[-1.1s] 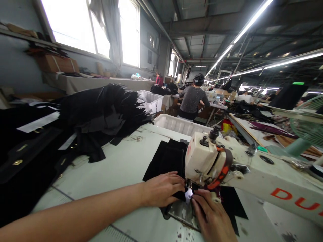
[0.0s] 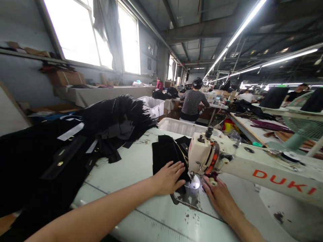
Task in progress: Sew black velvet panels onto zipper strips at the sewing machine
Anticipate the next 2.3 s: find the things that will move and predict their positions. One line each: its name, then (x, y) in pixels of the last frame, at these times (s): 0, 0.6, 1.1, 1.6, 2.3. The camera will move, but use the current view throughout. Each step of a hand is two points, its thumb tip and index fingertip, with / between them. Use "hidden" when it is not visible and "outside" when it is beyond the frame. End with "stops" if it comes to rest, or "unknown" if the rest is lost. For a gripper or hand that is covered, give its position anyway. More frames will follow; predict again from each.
black velvet panel with gold zipper: (171, 160) (138, 207) (141, 226) outside outside
left hand: (183, 182)/(186, 168) outside/(165, 240) unknown
right hand: (205, 183)/(202, 181) (168, 182)/(173, 168) (164, 201)/(163, 200) outside outside

